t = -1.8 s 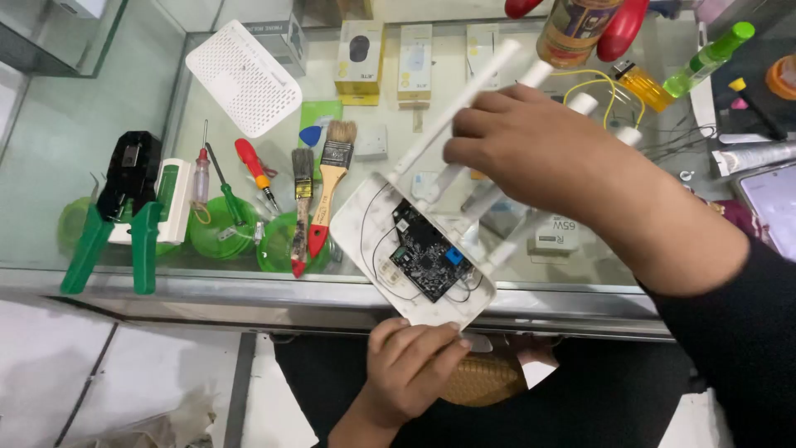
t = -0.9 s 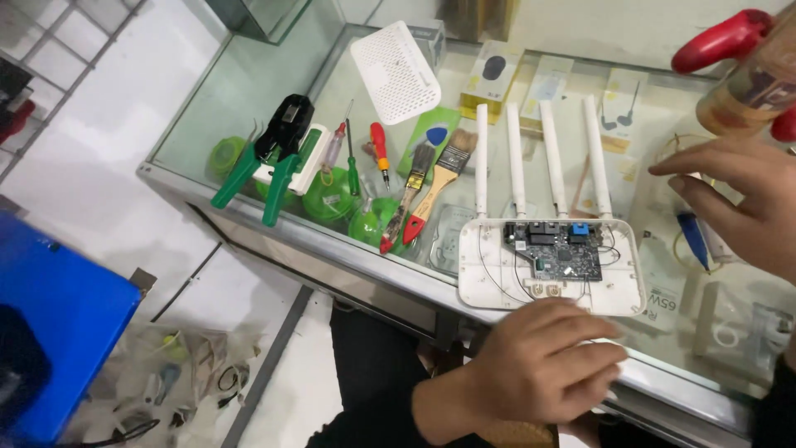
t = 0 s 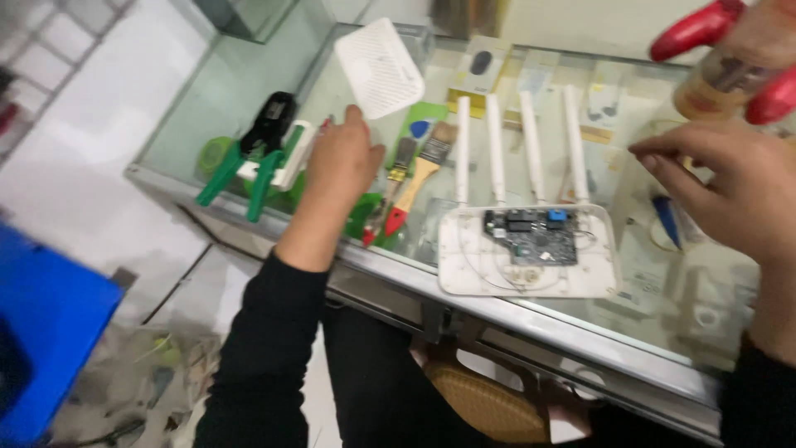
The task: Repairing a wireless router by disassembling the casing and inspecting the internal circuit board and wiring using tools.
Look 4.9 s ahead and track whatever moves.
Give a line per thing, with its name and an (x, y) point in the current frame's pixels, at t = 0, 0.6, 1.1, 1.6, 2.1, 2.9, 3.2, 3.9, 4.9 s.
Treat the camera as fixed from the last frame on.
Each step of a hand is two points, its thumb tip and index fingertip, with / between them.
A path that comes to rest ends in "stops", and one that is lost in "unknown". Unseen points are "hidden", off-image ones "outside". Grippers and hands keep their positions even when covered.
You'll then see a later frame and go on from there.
red and yellow screwdriver: (412, 109) (491, 39) (520, 78) (525, 86) (527, 91) (526, 98) (527, 100) (540, 95) (567, 159)
small round metal magnet holding screws: hidden (690, 208) (690, 208) (690, 208) (696, 210) (705, 213) (704, 214) (707, 203) (621, 180)
left hand: (378, 148)/(356, 126) (494, 41)/outside (527, 81)/(528, 21) (534, 88)/(535, 30) (536, 94)/(541, 37) (538, 100)/(547, 42) (534, 102)/(548, 45) (540, 103)/(553, 49) (615, 170)/(606, 172)
right hand: (645, 158)/(635, 150) (771, 191)/(750, 197) (716, 226)/(728, 223) (713, 206)/(705, 195) (699, 208)/(687, 207) (727, 206)/(715, 204) (722, 208)/(717, 204) (725, 198)/(725, 198) (647, 176)/(641, 169)

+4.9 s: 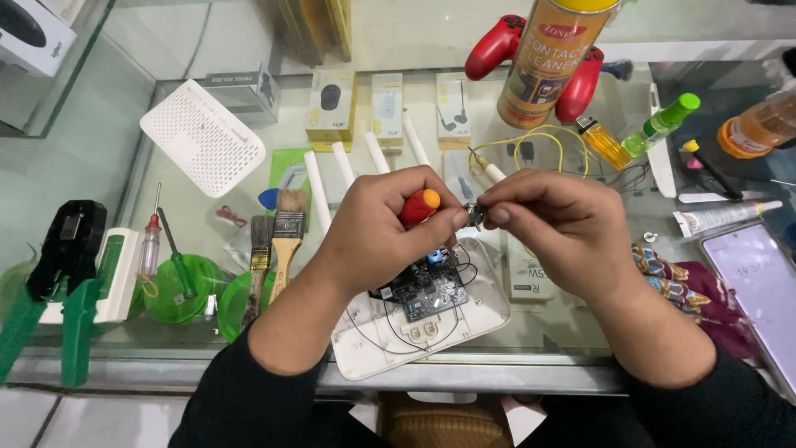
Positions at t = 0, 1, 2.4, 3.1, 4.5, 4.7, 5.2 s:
red and yellow screwdriver: (419, 208) (433, 215) (420, 194) (355, 147) (317, 162) (314, 164) (328, 166)
small round metal magnet holding screws: (475, 215) (477, 220) (461, 203) (490, 225) hidden hidden hidden
left hand: (463, 218)/(455, 221) (470, 223)/(446, 231) (453, 198)/(414, 218) (382, 133)/(365, 146) (303, 122)/(335, 146) (298, 123)/(329, 143) (320, 133)/(349, 155)
right hand: (493, 212)/(487, 205) (486, 217)/(491, 217) (475, 207)/(479, 203) (493, 232)/(494, 228) (469, 272)/(462, 270) (458, 287)/(447, 287) (457, 290)/(445, 292)

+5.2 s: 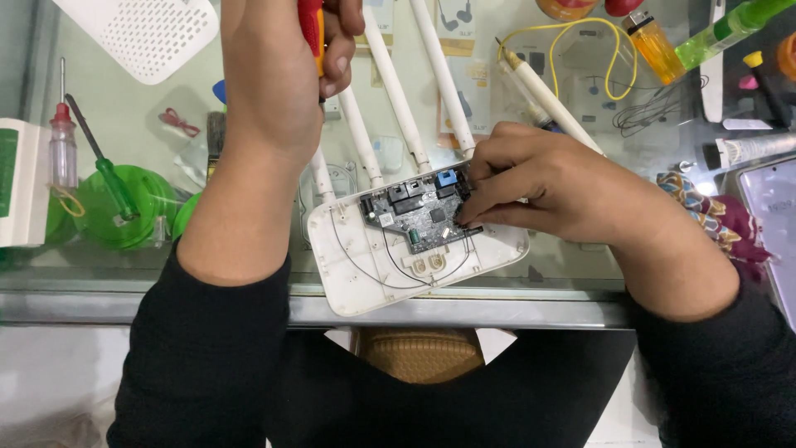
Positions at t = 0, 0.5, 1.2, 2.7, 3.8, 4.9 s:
white router with four antennas and exposed circuit board: (418, 233) (418, 233) (418, 232) (433, 239) (435, 238) (431, 232)
red and yellow screwdriver: (315, 35) (320, 32) (327, 28) (516, 182) (512, 174) (535, 190)
left hand: outside/(346, 20) outside/(352, 25) outside/(351, 33) (527, 202)/(531, 160) (524, 193)/(526, 152) (533, 197)/(557, 158)
right hand: (473, 221)/(458, 223) (474, 219)/(463, 219) (468, 235)/(471, 223) (507, 218)/(498, 218) (502, 211)/(499, 216) (485, 230)/(481, 208)

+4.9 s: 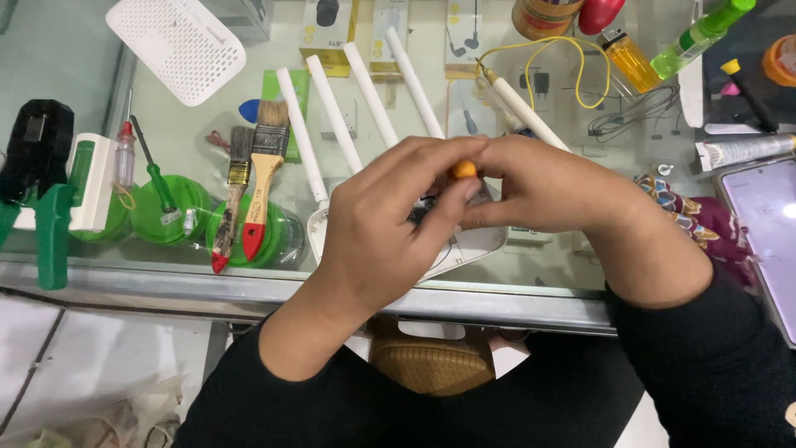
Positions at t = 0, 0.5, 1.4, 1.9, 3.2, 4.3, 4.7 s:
white router with four antennas and exposed circuit board: (413, 227) (411, 223) (413, 224) (411, 219) (415, 218) (429, 234) (413, 215)
red and yellow screwdriver: (464, 172) (475, 179) (466, 190) (463, 182) (459, 182) hidden hidden
left hand: (464, 178)/(479, 144) (457, 176)/(482, 157) (456, 180)/(476, 173) (478, 179)/(502, 158) (464, 192)/(488, 148) (471, 200)/(437, 172) (491, 202)/(472, 160)
right hand: (454, 220)/(451, 201) (446, 219)/(458, 202) (453, 220)/(442, 205) (453, 230)/(429, 198) (455, 217)/(439, 214) (491, 263)/(448, 199) (496, 248)/(474, 211)

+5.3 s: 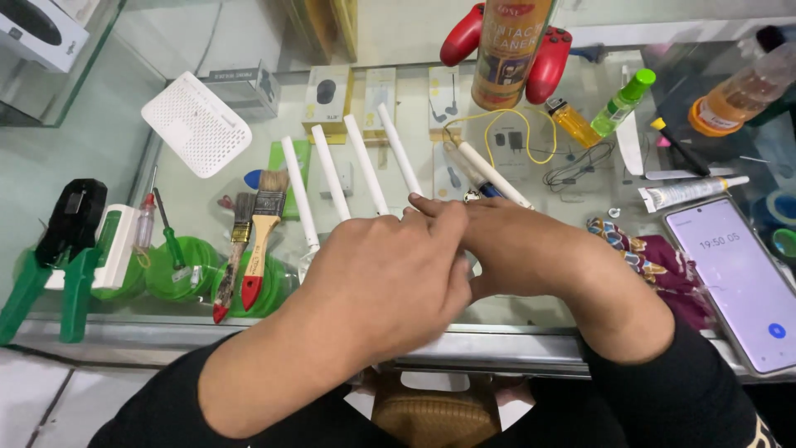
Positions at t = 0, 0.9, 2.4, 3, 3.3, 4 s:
white router with four antennas and exposed circuit board: (392, 268) (388, 262) (377, 275) stops
left hand: (459, 261)/(439, 212) (467, 239)/(399, 263) (290, 132)/(282, 165) (312, 143)/(307, 171) stops
right hand: (467, 284)/(416, 224) (439, 293)/(406, 244) (414, 234)/(403, 235) (375, 272)/(367, 274) (376, 275)/(369, 274) (381, 275)/(372, 273)

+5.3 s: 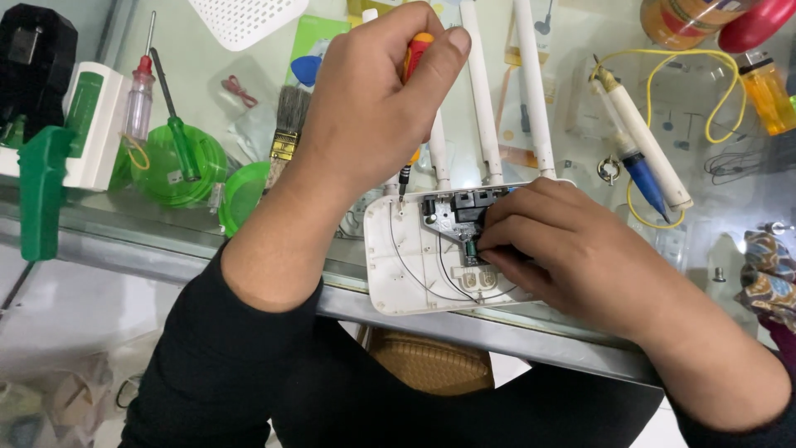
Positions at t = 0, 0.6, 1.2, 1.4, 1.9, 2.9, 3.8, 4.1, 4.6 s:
red and yellow screwdriver: (412, 118) (412, 119) (417, 280) (430, 272) (426, 270) (465, 268) (556, 280) (554, 261) (534, 256)
left hand: (462, 36)/(431, 86) (462, 36)/(427, 82) (433, 284)/(439, 264) (450, 277)/(423, 256) (450, 271)/(422, 253) (483, 275)/(466, 243) (601, 298)/(594, 234) (561, 270)/(569, 230) (532, 254)/(554, 231)
right hand: (483, 254)/(485, 245) (496, 266)/(480, 253) (494, 265)/(483, 253) (498, 266)/(486, 258) (499, 266)/(490, 262) (487, 265)/(487, 256) (500, 265)/(487, 257) (483, 273)/(471, 248) (495, 253)/(509, 243)

